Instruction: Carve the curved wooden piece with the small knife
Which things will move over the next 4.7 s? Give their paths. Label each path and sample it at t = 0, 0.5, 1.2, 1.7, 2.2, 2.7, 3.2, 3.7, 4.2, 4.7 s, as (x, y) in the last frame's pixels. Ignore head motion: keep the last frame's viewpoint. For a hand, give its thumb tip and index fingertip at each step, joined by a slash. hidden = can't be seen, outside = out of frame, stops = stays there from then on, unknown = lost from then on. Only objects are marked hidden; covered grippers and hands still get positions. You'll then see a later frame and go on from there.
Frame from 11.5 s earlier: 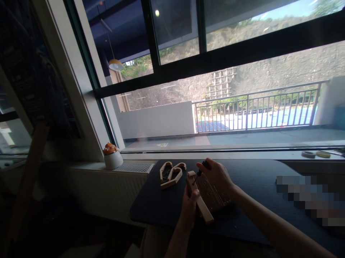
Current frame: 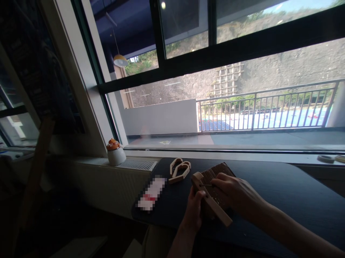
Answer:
plastic-wrapped brown wooden board: (219, 184) (217, 190) (218, 196) stops
small black-handled tool: (215, 185) (204, 181) (204, 177) (204, 181) (204, 181) (203, 177) stops
right hand: (215, 186)/(215, 192) (208, 186)/(201, 186) (210, 178)/(208, 182) (209, 179)/(207, 180) (210, 182)/(207, 184) (208, 177)/(206, 176) (203, 176)/(204, 177) (205, 177)/(206, 176) (204, 176)/(206, 176) (208, 175)/(206, 176)

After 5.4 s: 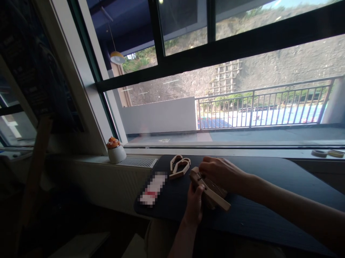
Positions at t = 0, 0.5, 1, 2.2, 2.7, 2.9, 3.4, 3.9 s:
curved wooden piece with holes: (208, 191) (208, 190) (208, 190) (212, 195) (216, 179) (215, 178) (215, 180) (215, 183)
plastic-wrapped brown wooden board: (217, 187) (215, 188) (217, 188) (229, 193) (237, 185) (235, 184) (236, 184) (238, 186)
small black-handled tool: (203, 175) (203, 175) (202, 172) (206, 173) (215, 161) stops
left hand: (203, 184)/(200, 175) (203, 184)/(200, 175) (203, 184)/(199, 175) (208, 186)/(209, 181) (213, 173)/(216, 172) (212, 172)/(216, 170) (212, 173)/(216, 169) (212, 176)/(216, 175)
right hand: (204, 170)/(204, 175) (206, 177)/(204, 174) (205, 172)/(203, 170) (209, 173)/(210, 173) (215, 162)/(216, 164) (218, 161)/(219, 163) (220, 160)/(220, 162) (214, 159)/(217, 160)

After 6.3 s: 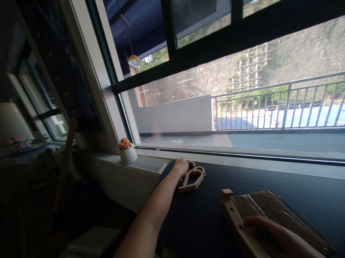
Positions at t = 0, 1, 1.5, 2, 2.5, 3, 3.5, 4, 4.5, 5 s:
curved wooden piece with holes: (238, 224) (246, 237) (249, 238) (247, 235) (250, 238) (250, 236) stops
small black-handled tool: hidden (262, 234) (262, 234) outside outside outside (291, 257) (261, 195) (251, 195) (244, 199)
left hand: (191, 169)/(190, 166) (237, 222)/(241, 229) (244, 227)/(246, 230) (245, 225)/(246, 228) (249, 228)/(258, 233) (247, 228)/(252, 228) (249, 226)/(249, 227) (244, 222)/(249, 227) (243, 221)/(246, 225) (243, 223)/(246, 226)
right hand: (253, 237)/(242, 227) (256, 234)/(245, 230) (259, 238)/(247, 231) outside outside outside/(257, 252) outside/(258, 245) (248, 188)/(248, 190) (238, 188)/(243, 187) (238, 193)/(235, 192)

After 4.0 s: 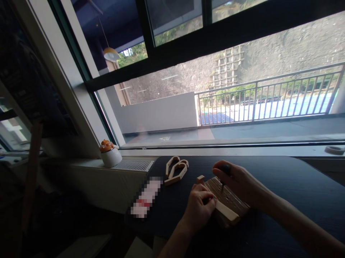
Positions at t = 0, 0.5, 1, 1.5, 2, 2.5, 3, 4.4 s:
small black-handled tool: (225, 174) (219, 175) (213, 179) (213, 178) (210, 180) (213, 181) stops
right hand: (215, 170)/(216, 172) (209, 172)/(214, 170) (209, 175)/(208, 175) (212, 174)/(205, 169) (210, 176)/(202, 172) (213, 173)/(204, 171) stops

